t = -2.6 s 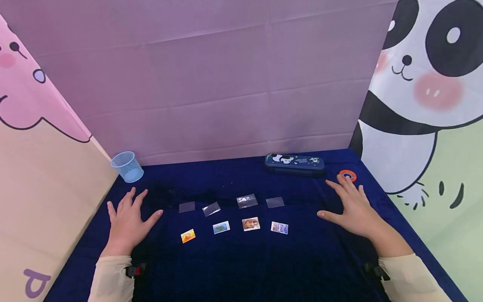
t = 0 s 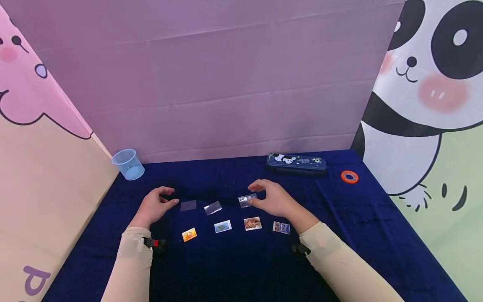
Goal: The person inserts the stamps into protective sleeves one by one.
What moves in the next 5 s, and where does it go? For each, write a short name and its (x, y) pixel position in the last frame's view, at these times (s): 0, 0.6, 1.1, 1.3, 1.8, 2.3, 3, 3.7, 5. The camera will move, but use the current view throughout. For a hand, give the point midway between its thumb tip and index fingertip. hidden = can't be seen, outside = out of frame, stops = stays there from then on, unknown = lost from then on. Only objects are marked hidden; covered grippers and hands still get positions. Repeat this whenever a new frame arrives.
yellow-orange stamp: (189, 234) (189, 234) (189, 234) (189, 234) (189, 234) (189, 234) (189, 234) (189, 235) (218, 209)
clear plastic sleeve: (188, 206) (188, 206) (188, 206) (187, 205) (176, 199) (161, 190) (143, 186) (139, 186) (142, 181)
left hand: (187, 193) (192, 197) (195, 202) (193, 204) (182, 196) (167, 187) (151, 184) (145, 184) (149, 180)
right hand: (257, 194) (243, 197) (236, 203) (234, 203) (226, 204) (213, 214) (202, 228) (204, 232) (231, 205)

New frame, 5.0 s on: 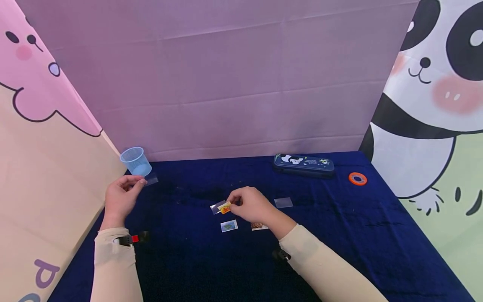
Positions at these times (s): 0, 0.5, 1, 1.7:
yellow-orange stamp: (225, 208) (247, 191) (258, 180) (264, 172)
clear plastic sleeve: (150, 179) (151, 176) (160, 170) (198, 164)
left hand: (157, 178) (158, 175) (166, 169) (204, 163)
right hand: (238, 204) (260, 187) (270, 178) (277, 172)

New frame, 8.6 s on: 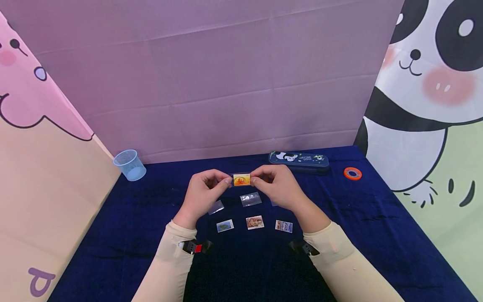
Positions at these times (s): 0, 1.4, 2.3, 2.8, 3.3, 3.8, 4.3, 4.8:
yellow-orange stamp: (241, 180) (241, 180) (239, 180) (233, 177) (214, 170) (195, 169) (188, 177) (187, 193)
clear plastic sleeve: (239, 180) (239, 180) (239, 180) (232, 177) (215, 170) (196, 169) (189, 177) (189, 193)
left hand: (241, 179) (241, 181) (240, 180) (234, 177) (217, 171) (199, 169) (192, 177) (193, 190)
right hand: (259, 178) (259, 179) (259, 178) (259, 177) (253, 185) (247, 193) (241, 207) (240, 217)

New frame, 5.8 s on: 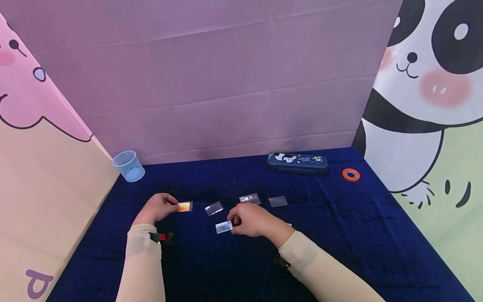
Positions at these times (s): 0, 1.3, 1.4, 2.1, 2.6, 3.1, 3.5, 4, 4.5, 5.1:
blue-green stamp: (224, 226) (224, 226) (224, 226) (238, 205) (253, 184) (258, 178) (260, 177) (262, 175) (262, 173) (257, 172)
clear plastic sleeve: (214, 208) (214, 208) (214, 208) (214, 208) (214, 208) (215, 207) (211, 200) (208, 181) (206, 170) (216, 168)
left hand: (190, 204) (205, 199) (206, 199) (216, 200) (220, 202) (222, 207) (218, 197) (213, 179) (211, 171) (221, 171)
right hand: (239, 224) (239, 222) (239, 221) (251, 201) (266, 180) (270, 174) (272, 172) (274, 171) stops

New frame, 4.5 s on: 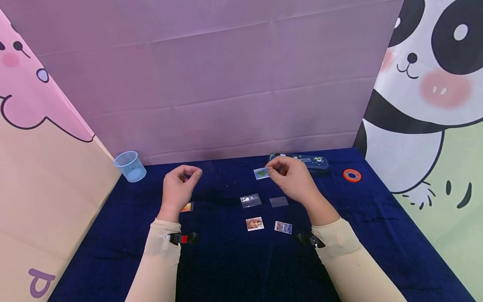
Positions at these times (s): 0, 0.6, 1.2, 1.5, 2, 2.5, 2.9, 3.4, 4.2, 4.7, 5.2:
blue-green stamp: (262, 173) (258, 172) (253, 171) (250, 173) (249, 174) (247, 177) (247, 178) (246, 179) (243, 181) stops
clear plastic sleeve: (207, 170) (216, 168) (228, 175) (230, 176) (232, 177) (232, 177) (233, 178) (235, 181) stops
left hand: (211, 171) (222, 171) (232, 176) (233, 177) (236, 178) (236, 179) (236, 179) (239, 181) stops
right hand: (275, 169) (273, 168) (268, 170) (266, 171) (264, 173) (262, 174) (261, 175) stops

